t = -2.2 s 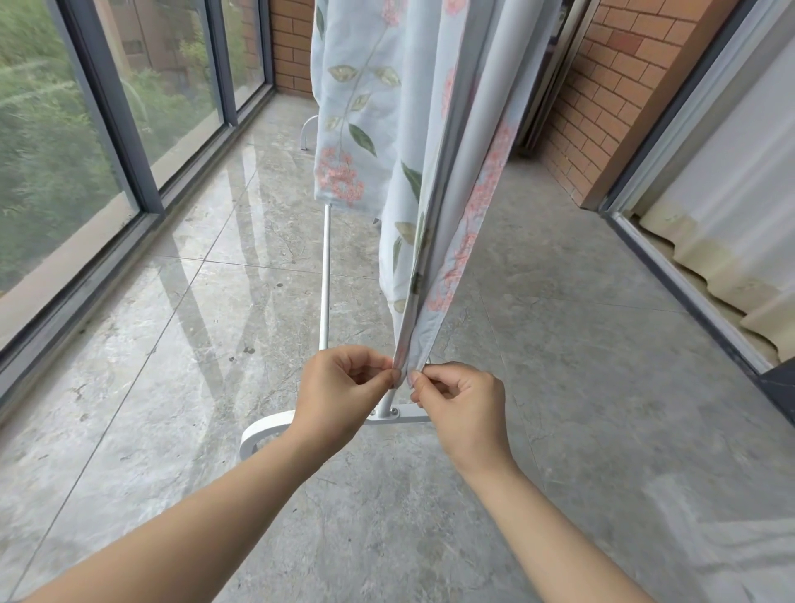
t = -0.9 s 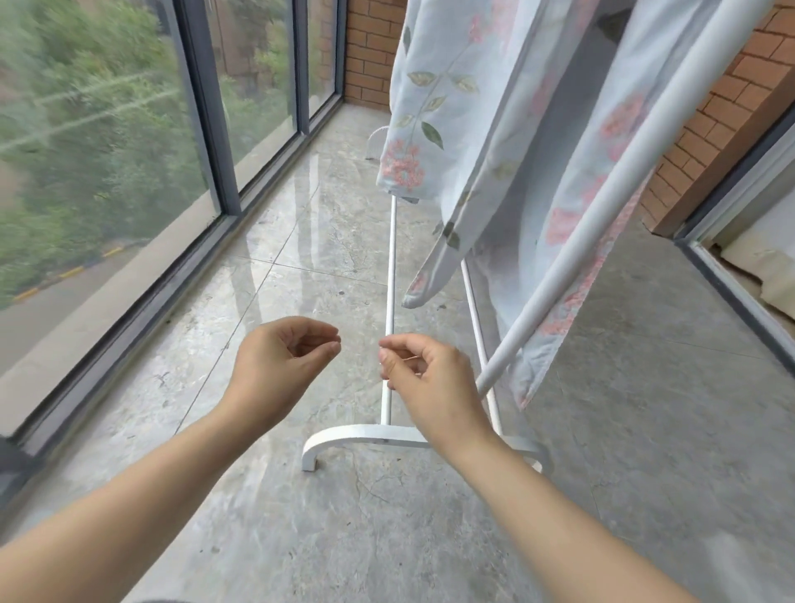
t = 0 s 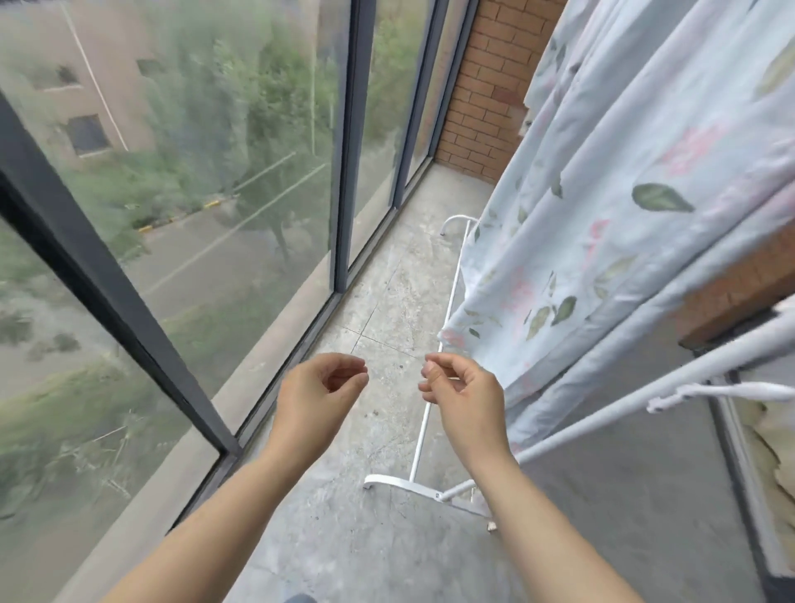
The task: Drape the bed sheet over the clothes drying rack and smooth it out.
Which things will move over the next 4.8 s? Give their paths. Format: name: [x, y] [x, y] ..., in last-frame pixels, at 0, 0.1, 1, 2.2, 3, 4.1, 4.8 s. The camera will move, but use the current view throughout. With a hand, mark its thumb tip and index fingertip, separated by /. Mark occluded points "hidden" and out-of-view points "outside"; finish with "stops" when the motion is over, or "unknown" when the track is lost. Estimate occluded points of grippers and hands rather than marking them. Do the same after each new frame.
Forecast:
floral bed sheet: [627, 199] [627, 199] [627, 199] [627, 199] [627, 199] [778, 14] outside
left hand: [364, 374]/[368, 365] [377, 354]/[382, 342] unknown
right hand: [429, 364]/[424, 360] [458, 346]/[452, 339] unknown

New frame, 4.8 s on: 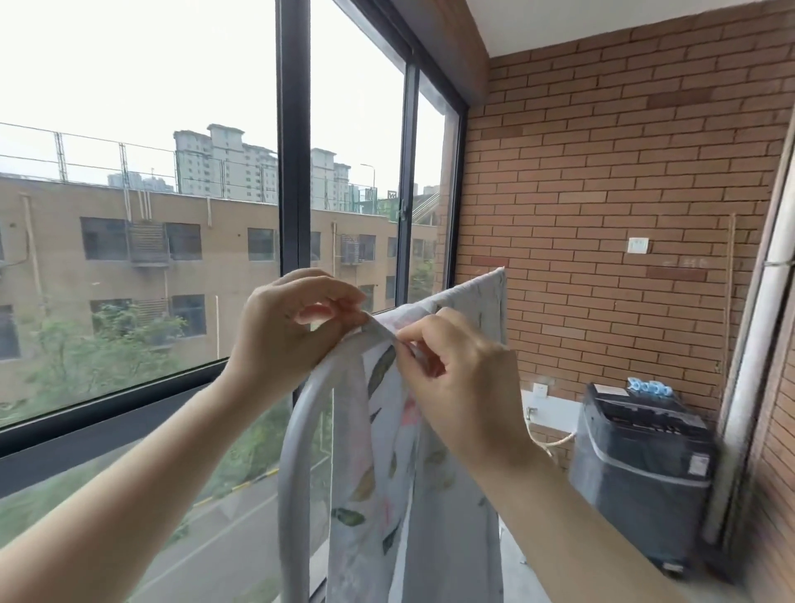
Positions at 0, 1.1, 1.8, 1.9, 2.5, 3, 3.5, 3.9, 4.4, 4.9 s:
floral bed sheet: [429, 472] [375, 396] stops
left hand: [358, 317]/[361, 302] [275, 454]/[283, 444] outside outside [668, 569]/[681, 569] [773, 471]/[782, 470] [661, 383]/[667, 381] [639, 363]/[643, 360] [596, 341]/[599, 338] [560, 328]/[561, 326]
right hand: [405, 335]/[416, 351] [391, 506]/[390, 502] outside outside outside outside [714, 386]/[709, 387] [676, 360]/[673, 361] [618, 337]/[617, 339] [575, 324]/[574, 325]

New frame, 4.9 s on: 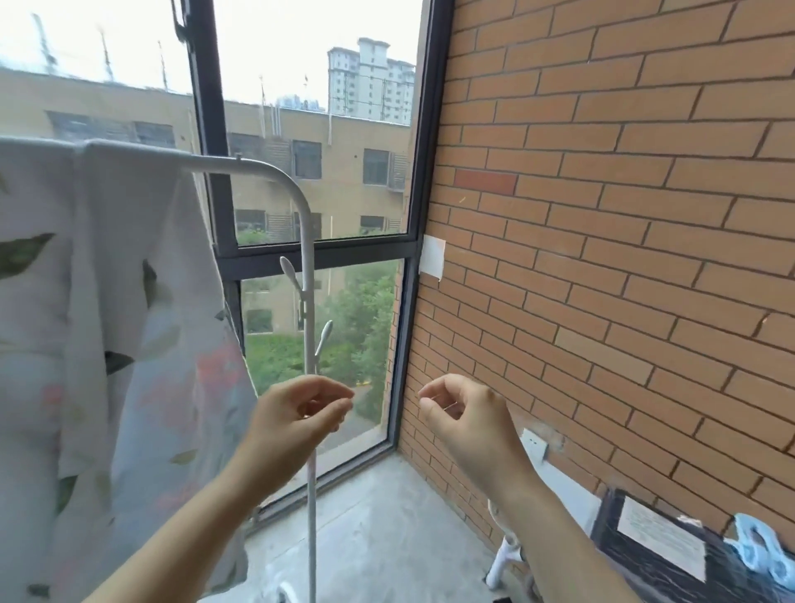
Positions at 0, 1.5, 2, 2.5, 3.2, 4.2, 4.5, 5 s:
floral bed sheet: [106, 367] [106, 367] [106, 367] [106, 367] outside outside outside outside
left hand: [347, 407]/[354, 400] [300, 341]/[308, 332] [303, 373]/[308, 364] [314, 356]/[315, 348] [237, 304]/[239, 299] [119, 306]/[131, 343] [206, 269]/[237, 288] [273, 384]/[296, 364]
right hand: [427, 401]/[423, 404] [318, 309]/[317, 312] [308, 319]/[311, 321] [284, 300]/[289, 302] [229, 265]/[204, 270] [214, 240]/[198, 255] [196, 246]/[201, 244] [217, 271]/[238, 270]

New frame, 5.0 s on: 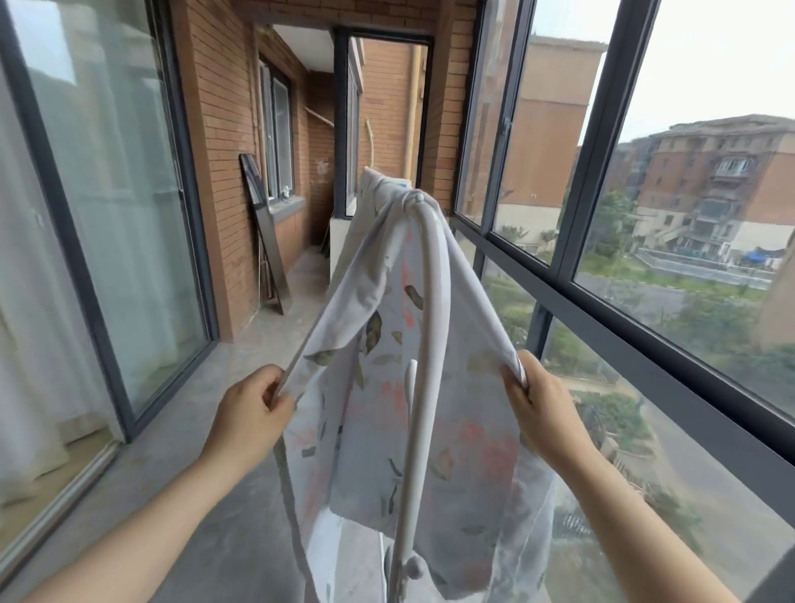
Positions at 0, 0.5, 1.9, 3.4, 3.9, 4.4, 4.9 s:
floral bed sheet: [391, 385] [370, 404] [391, 409] [363, 453] [365, 451] [369, 466] [372, 483]
left hand: [281, 397]/[276, 405] [297, 404]/[300, 420] [326, 554]/[316, 573] outside outside outside outside
right hand: [505, 367]/[518, 388] [498, 467]/[493, 468] [465, 590]/outside outside outside outside outside

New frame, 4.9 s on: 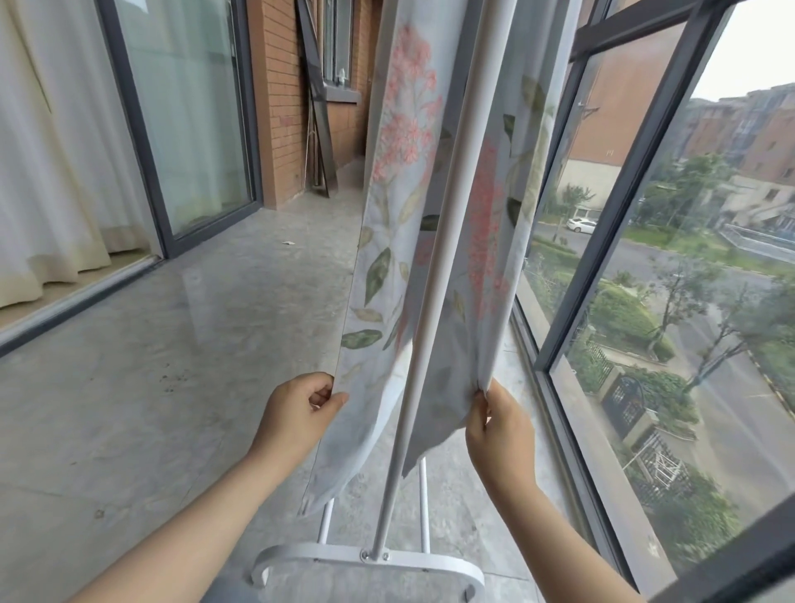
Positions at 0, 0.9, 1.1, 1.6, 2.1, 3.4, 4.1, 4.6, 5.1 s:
floral bed sheet: [429, 199] [453, 263] [451, 270] [457, 282] [436, 287] [421, 306] [417, 327] stops
left hand: [343, 394]/[323, 410] [356, 475]/[337, 490] [360, 492]/[339, 516] [363, 521]/[342, 550] [349, 526]/[331, 560] [363, 543]/[368, 565] [372, 559]/[370, 587] [378, 563]/[373, 602] [382, 582]/[377, 591]
right hand: [484, 401]/[481, 413] [462, 471]/[473, 478] [468, 493]/[478, 495] [482, 493]/[481, 506] [441, 534]/[452, 549] [413, 579]/[426, 602] [397, 589]/[392, 596] [389, 593]/[387, 598] [389, 593]/[385, 597]

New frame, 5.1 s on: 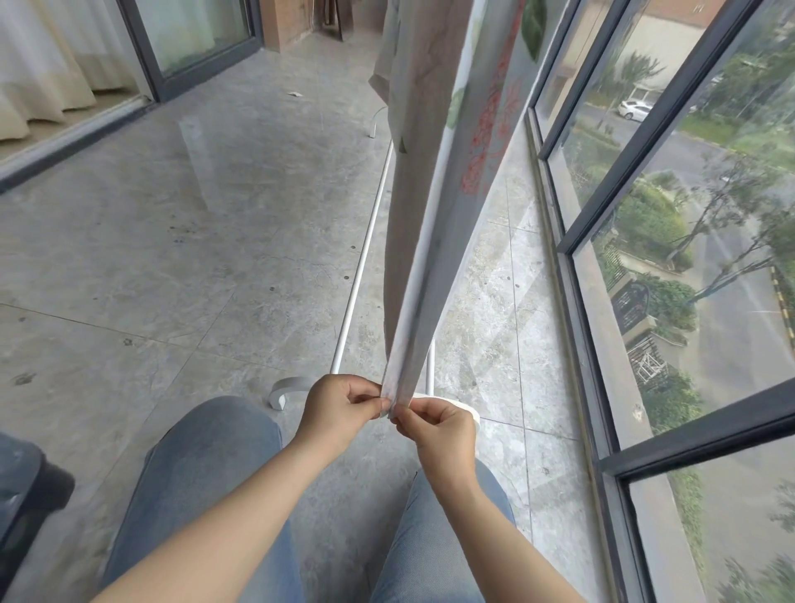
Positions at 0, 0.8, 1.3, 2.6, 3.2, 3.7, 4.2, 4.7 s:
floral bed sheet: [445, 149] [463, 126] hidden hidden hidden hidden hidden hidden
left hand: [390, 402]/[385, 409] [384, 388]/[388, 369] [347, 338]/[348, 323] outside unknown
right hand: [396, 410]/[392, 412] [408, 394]/[413, 384] [396, 347]/[397, 341] outside unknown

